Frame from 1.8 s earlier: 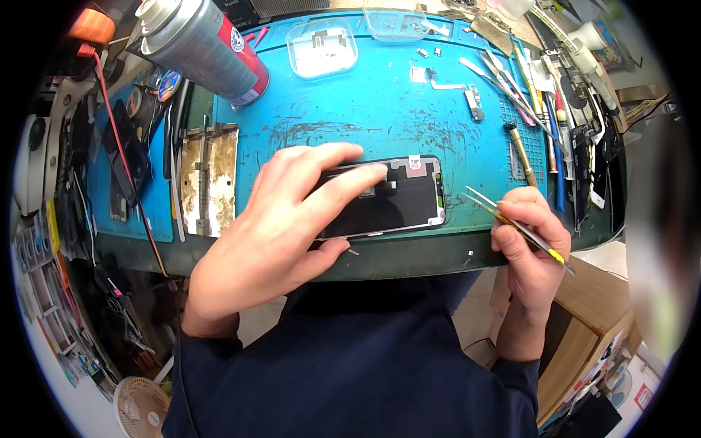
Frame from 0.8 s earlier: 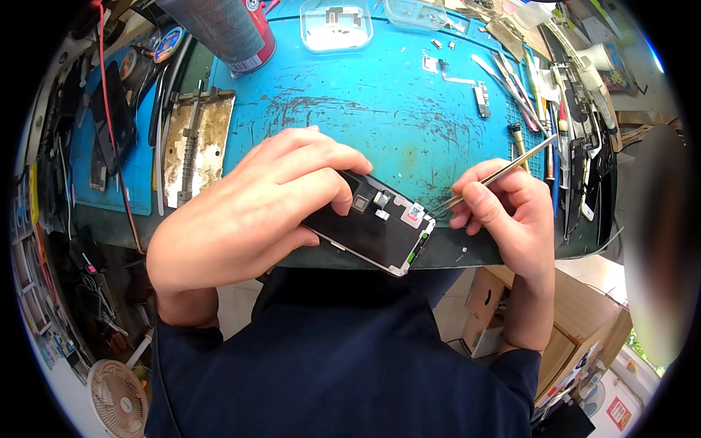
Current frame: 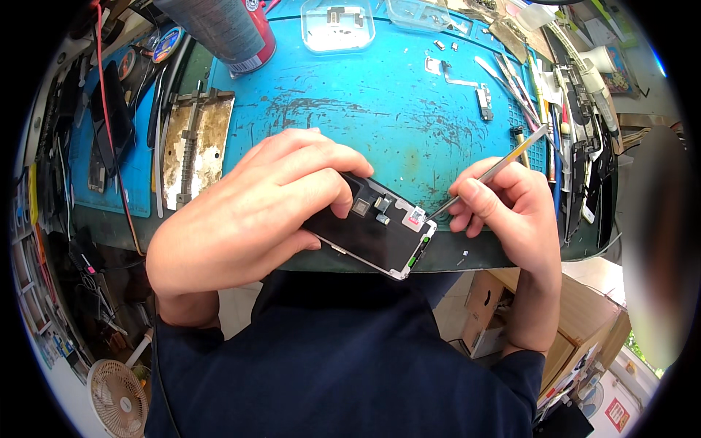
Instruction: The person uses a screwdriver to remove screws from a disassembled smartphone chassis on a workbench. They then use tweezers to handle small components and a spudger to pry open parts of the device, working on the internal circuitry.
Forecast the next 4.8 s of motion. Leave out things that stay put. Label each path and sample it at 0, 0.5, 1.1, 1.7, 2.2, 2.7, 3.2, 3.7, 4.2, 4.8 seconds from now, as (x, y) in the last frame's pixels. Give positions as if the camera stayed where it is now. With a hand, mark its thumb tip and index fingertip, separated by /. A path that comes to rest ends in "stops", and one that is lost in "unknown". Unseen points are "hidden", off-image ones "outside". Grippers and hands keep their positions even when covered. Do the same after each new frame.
black smartphone screen assembly: (361, 218) (360, 217) (352, 212) (353, 209) (354, 211) (357, 209) (366, 205) (356, 189) (359, 193) (365, 191)
metal tweezers with yellow band: (491, 173) (489, 173) (493, 177) (495, 182) (492, 181) (501, 190) (422, 281) (452, 253) (546, 218) (509, 160)
left hand: (302, 243)/(331, 216) (301, 242)/(330, 215) (382, 263)/(406, 235) (385, 260)/(418, 225) (391, 256)/(416, 228) (408, 227)/(408, 224) (414, 207)/(422, 206) (404, 199)/(407, 196) (389, 203)/(423, 153) (378, 201)/(397, 146)
right hand: (460, 184)/(452, 188) (459, 187)/(450, 190) (460, 191)/(451, 193) (463, 198)/(451, 197) (464, 194)/(452, 195) (473, 199)/(463, 200) (417, 268)/(429, 256) (431, 231)/(445, 202) (547, 186)/(502, 195) (465, 165)/(465, 158)

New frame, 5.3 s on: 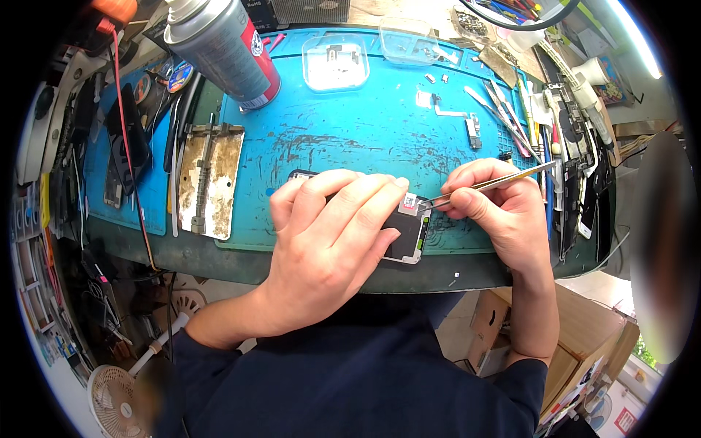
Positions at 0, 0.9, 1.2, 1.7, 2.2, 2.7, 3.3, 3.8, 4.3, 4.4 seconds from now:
black smartphone screen assembly: (361, 219) (360, 220) (361, 221) (361, 222) (365, 222) (369, 224) (359, 223) (344, 199) (344, 199) (347, 194)
metal tweezers with yellow band: (492, 184) (503, 259) (441, 290) (436, 291) (431, 288) (451, 339) (517, 163) (508, 179) (423, 254) (420, 258)
earpiece speaker flex cable: (467, 118) (467, 118) (467, 118) (467, 118) (467, 118) (467, 118) (467, 118) (488, 135) (394, 186) (402, 187)
left hand: (377, 233)/(397, 184) (404, 214)/(444, 187) (396, 215)/(440, 184) (378, 232)/(428, 200) (361, 243)/(415, 204) (378, 283)/(429, 256) (335, 253)/(361, 177) (329, 239)/(345, 160) (352, 256)/(349, 158) (367, 255)/(374, 175)
right hand: (449, 194)/(449, 187) (481, 240)/(460, 229) (436, 267)/(426, 248) (434, 267)/(428, 250) (433, 266)/(426, 247) (417, 306)/(429, 277) (499, 148)/(514, 136) (504, 164)/(512, 145) (414, 221)/(424, 203) (413, 222)/(421, 204)

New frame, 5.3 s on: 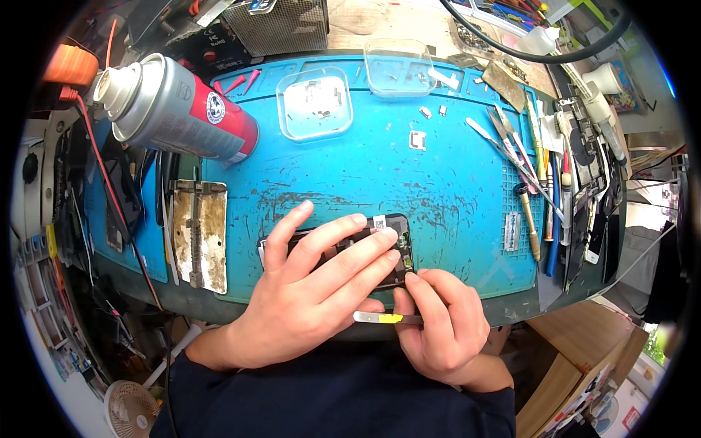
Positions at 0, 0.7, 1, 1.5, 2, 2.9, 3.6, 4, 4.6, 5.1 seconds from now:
metal tweezers with yellow band: (414, 320) (410, 318) (410, 317) (420, 316) (422, 318) (477, 239) stops
gold precision screwdriver: (530, 223) (530, 223) (530, 223) (530, 223) (530, 223) (539, 221) (496, 183) (514, 215) (498, 258) (495, 259)
left hand: (371, 306)/(387, 254) (365, 294)/(389, 260) (360, 290)/(389, 265) (361, 290)/(392, 265) (363, 290)/(393, 263) (378, 292)/(397, 267) (389, 292)/(403, 277) (398, 275)/(405, 262) (399, 269)/(403, 263) (398, 268)/(405, 261)
right hand: (405, 285)/(412, 272) (411, 290)/(409, 276) (413, 289)/(410, 276) (418, 297)/(415, 280) (424, 297)/(424, 281) (538, 215)/(547, 213) (492, 183)/(526, 126) (511, 206)/(560, 145) (498, 252)/(559, 180) (495, 252)/(555, 183)

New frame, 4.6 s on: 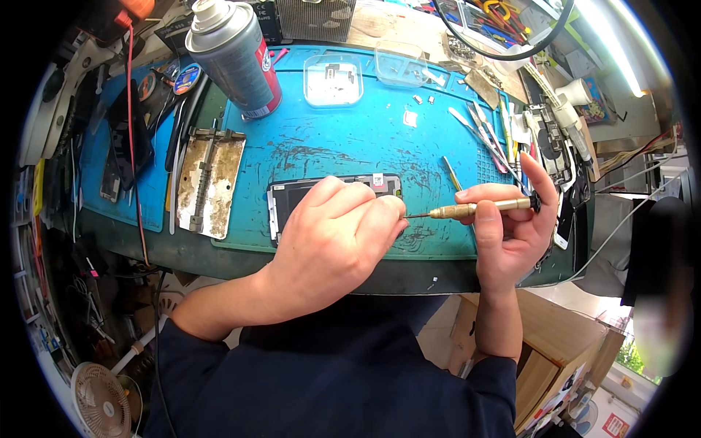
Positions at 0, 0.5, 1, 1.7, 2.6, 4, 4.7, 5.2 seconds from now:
gold precision screwdriver: (476, 209) (475, 210) (474, 209) (484, 214) (452, 239) (429, 240) stops
right hand: (477, 204)/(524, 149) (474, 205)/(520, 152) (474, 205)/(519, 151) (482, 211)/(536, 165) (440, 245)/(498, 210) (416, 249)/(420, 218) (413, 245)/(424, 203) (413, 241)/(425, 203)

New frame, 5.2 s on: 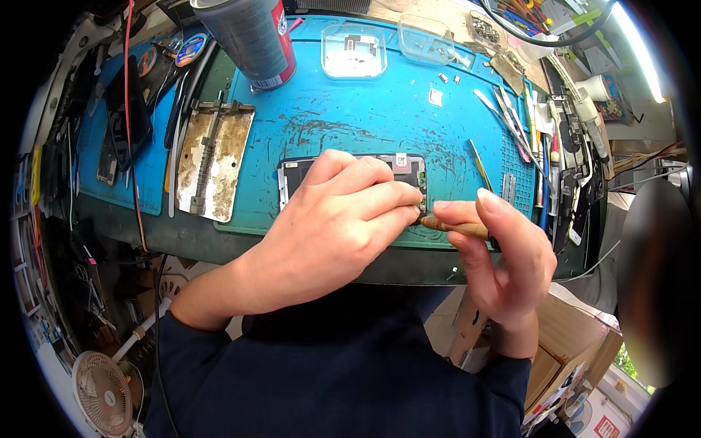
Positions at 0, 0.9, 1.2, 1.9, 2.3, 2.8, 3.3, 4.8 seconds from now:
gold precision screwdriver: (460, 228) (514, 124) (512, 137) (514, 144) (512, 144) (525, 172) (441, 249) (548, 210)
earpiece speaker flex cable: (419, 209) (407, 185) (404, 188) (402, 190) (401, 190) (407, 194) (406, 197) (404, 189)
left hand: (388, 230)/(406, 208) (383, 233)/(413, 213) (379, 243)/(415, 214) (376, 243)/(413, 212) (377, 243)/(413, 212) (383, 241)/(416, 213) (393, 236)/(414, 211) (393, 234)/(413, 210)
right hand: (439, 229)/(461, 188) (529, 127)/(552, 102) (524, 141)/(550, 113) (519, 149)/(553, 123) (517, 150)/(551, 124) (525, 171)/(562, 137) (435, 255)/(428, 201) (559, 200)/(533, 170)

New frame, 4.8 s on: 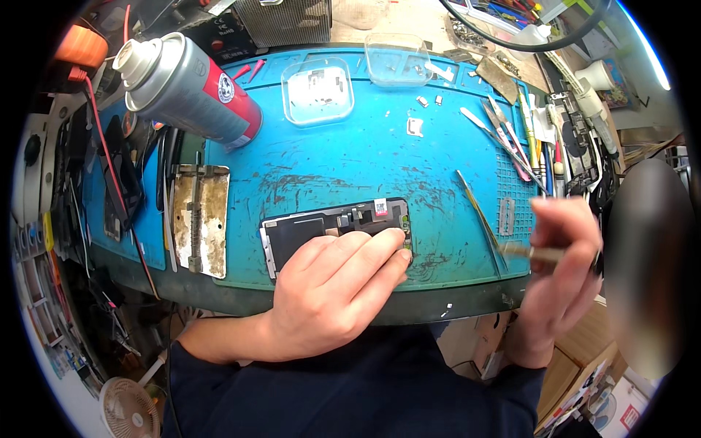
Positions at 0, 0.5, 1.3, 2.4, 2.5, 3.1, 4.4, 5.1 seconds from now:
gold precision screwdriver: (542, 254) (494, 170) (489, 284) (479, 291) (480, 296) (488, 292) (429, 272) (457, 279)
left hand: (385, 274)/(401, 252) (389, 281)/(399, 255) (401, 269)/(407, 250) (391, 258)/(397, 253) (391, 258)/(397, 253) (395, 263)/(400, 249) (380, 275)/(396, 258) (382, 274)/(399, 259)
right hand: (553, 245)/(528, 204) (501, 167)/(522, 128) (488, 294)/(550, 263) (462, 299)/(520, 282) (461, 301)/(518, 288) (468, 291)/(539, 281) (439, 288)/(435, 272) (440, 286)/(442, 255)

